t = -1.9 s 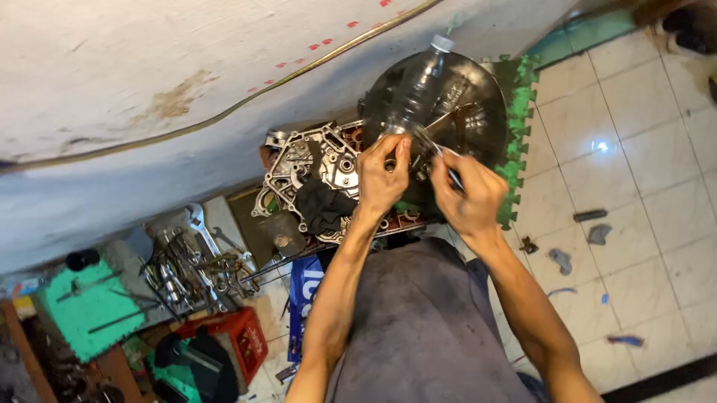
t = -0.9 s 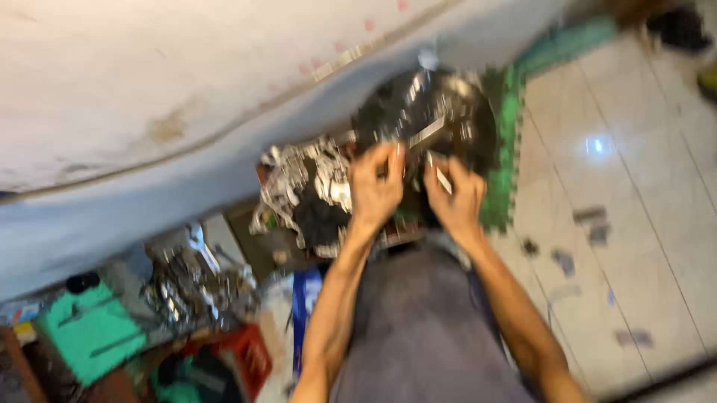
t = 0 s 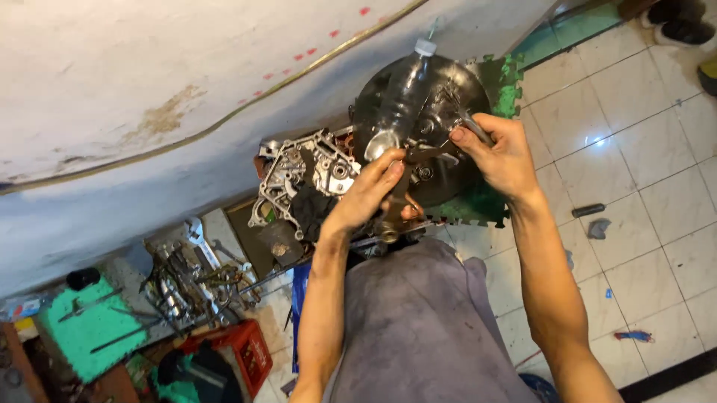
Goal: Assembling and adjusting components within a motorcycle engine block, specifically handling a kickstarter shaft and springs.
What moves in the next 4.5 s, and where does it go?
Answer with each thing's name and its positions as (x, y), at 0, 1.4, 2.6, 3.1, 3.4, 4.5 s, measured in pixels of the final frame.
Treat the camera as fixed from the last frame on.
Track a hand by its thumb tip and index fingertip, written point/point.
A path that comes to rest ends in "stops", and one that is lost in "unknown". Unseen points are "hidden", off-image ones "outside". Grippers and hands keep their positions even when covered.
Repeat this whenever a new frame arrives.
small cleaning brush: (474, 128) (448, 155) (448, 159) (449, 161) (448, 163) (428, 171)
left hand: (399, 167)/(405, 155) (383, 147)/(397, 166) (377, 146)/(399, 173) (377, 146)/(398, 161) (376, 146)/(394, 155) (368, 145)/(388, 154)
right hand: (453, 131)/(460, 143) (445, 160)/(439, 158) (439, 159)/(446, 159) (439, 164)/(442, 169) (434, 169)/(436, 171) (435, 161)/(440, 166)

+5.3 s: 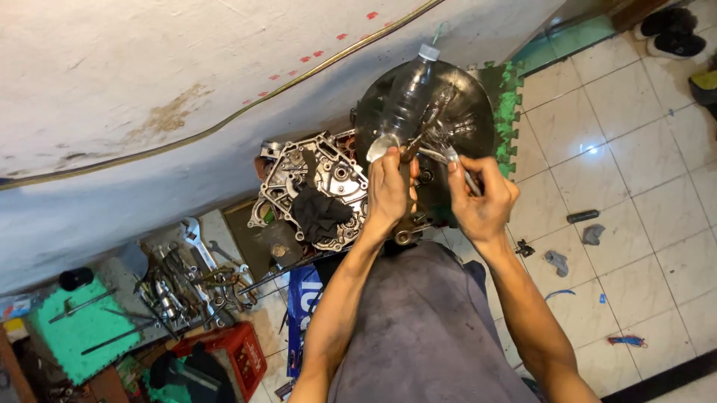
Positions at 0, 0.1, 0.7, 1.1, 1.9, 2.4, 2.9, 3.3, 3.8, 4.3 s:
small cleaning brush: (458, 166) (454, 169) (458, 166) (452, 177) (439, 179) (449, 177) (457, 164) (433, 182) (440, 180) (440, 178)
left hand: (388, 143)/(413, 173) (392, 145)/(414, 177) (403, 162)/(409, 175) (392, 157)/(408, 188) (389, 145)/(409, 177) (391, 150)/(408, 182) (391, 150)/(410, 181) (387, 150)/(405, 182) stops
right hand: (459, 160)/(468, 163) (449, 169)/(457, 172) (450, 164)/(457, 169) (446, 169)/(455, 171) (446, 166)/(455, 176) (455, 168)/(458, 171) (452, 158)/(460, 162) (443, 165)/(450, 172) (441, 169)/(449, 174) (448, 165)/(454, 170)

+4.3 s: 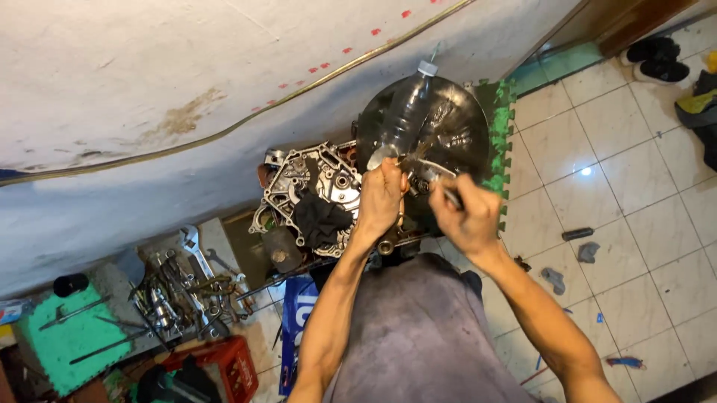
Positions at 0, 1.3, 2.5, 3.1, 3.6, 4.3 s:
metal lever with linkage arm: (404, 179) (405, 182) (401, 185) (395, 198) (402, 195) (404, 200)
small cleaning brush: (439, 186) (438, 188) (486, 135) (453, 159) (442, 181) (422, 187)
left hand: (391, 158)/(403, 187) (384, 162)/(405, 193) (378, 167)/(400, 200) (391, 175)/(407, 183) (406, 189)/(412, 184) (412, 191)/(420, 158)
right hand: (447, 173)/(453, 178) (440, 180)/(445, 184) (483, 132)/(489, 139) (443, 170)/(443, 177) (443, 182)/(447, 174) (428, 198)/(425, 180)

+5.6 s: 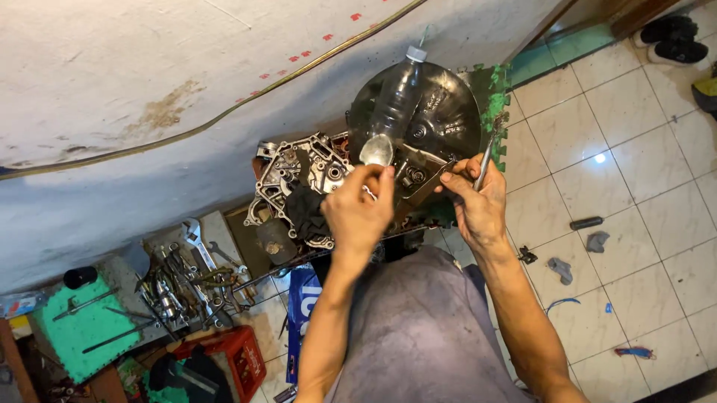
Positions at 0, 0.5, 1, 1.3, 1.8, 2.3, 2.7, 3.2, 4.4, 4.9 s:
metal lever with linkage arm: (423, 193) (405, 190) (400, 194) (399, 193) (398, 189) (397, 182) (398, 166) (396, 165) (386, 169) (388, 170)
small cleaning brush: (484, 165) (456, 170) (438, 170) (416, 202) (413, 200) (424, 184) (414, 176) (410, 173) (407, 171) (423, 142)
left hand: (391, 171)/(382, 170) (360, 163)/(413, 162) (371, 178)/(404, 161) (369, 181)/(397, 165) (364, 181)/(384, 164) (324, 162)/(389, 140) (333, 138)/(392, 120) (374, 148)/(389, 126) (361, 157)/(371, 145) (366, 153)/(375, 145)
right hand: (446, 175)/(471, 173) (452, 178)/(452, 189) (449, 189)/(438, 168) (438, 218)/(416, 197) (440, 217)/(413, 196) (445, 199)/(422, 176) (436, 190)/(416, 168) (432, 193)/(412, 172) (430, 186)/(408, 169) (436, 155)/(420, 140)

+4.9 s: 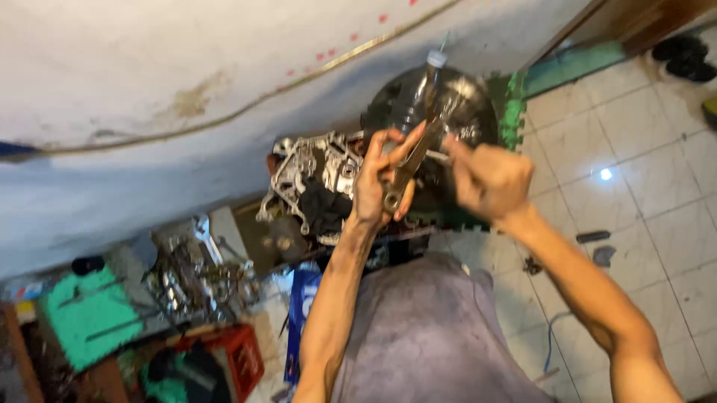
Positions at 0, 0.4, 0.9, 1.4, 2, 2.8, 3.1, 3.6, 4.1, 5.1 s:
metal lever with linkage arm: (409, 166) (410, 168) (405, 170) (405, 170) (411, 167) (355, 162) (363, 159) (379, 147) (431, 159) (424, 162)
small cleaning brush: (447, 141) (420, 184) (433, 160) (441, 157) (415, 185) (421, 173) (420, 171) (466, 161) (437, 187) (428, 175)
left hand: (390, 148)/(399, 141) (384, 153)/(399, 141) (384, 156)/(395, 148) (384, 155)/(392, 151) (390, 151)/(397, 146) (333, 168)/(354, 143) (342, 166)/(365, 143) (346, 142)/(386, 133) (383, 131)/(420, 144) (376, 136)/(396, 157)
right hand: (458, 155)/(445, 138) (444, 199)/(418, 178) (450, 173)/(436, 153) (450, 170)/(440, 154) (431, 204)/(412, 183) (417, 178)/(423, 164) (421, 174)/(422, 166) (478, 168)/(478, 161) (445, 194)/(443, 176) (437, 183)/(435, 168)

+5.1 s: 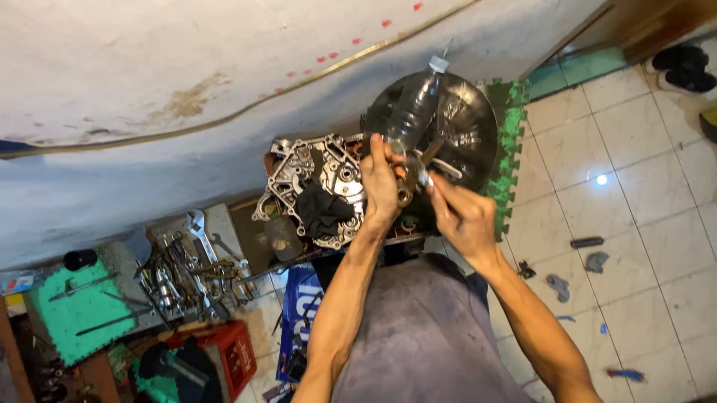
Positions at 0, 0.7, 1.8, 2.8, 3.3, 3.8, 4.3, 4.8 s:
metal lever with linkage arm: (421, 166) (415, 141) (404, 165) (396, 164) (369, 149) (378, 142) (403, 146) (406, 146)
small cleaning brush: (426, 179) (427, 170) (456, 165) (419, 185) (451, 167) (417, 170) (431, 162) (420, 165)
left hand: (373, 139)/(394, 161) (364, 139)/(398, 155) (385, 131)/(401, 156) (375, 160)/(392, 169) (339, 139)/(365, 146) (340, 140)/(368, 137) (389, 138)/(405, 138) (388, 140)/(405, 144)
right hand: (435, 188)/(433, 172) (436, 175)/(439, 167) (458, 183)/(463, 165) (429, 203)/(424, 181) (457, 168)/(455, 156) (414, 184)/(421, 173) (447, 175)/(445, 155) (433, 171)/(434, 166)

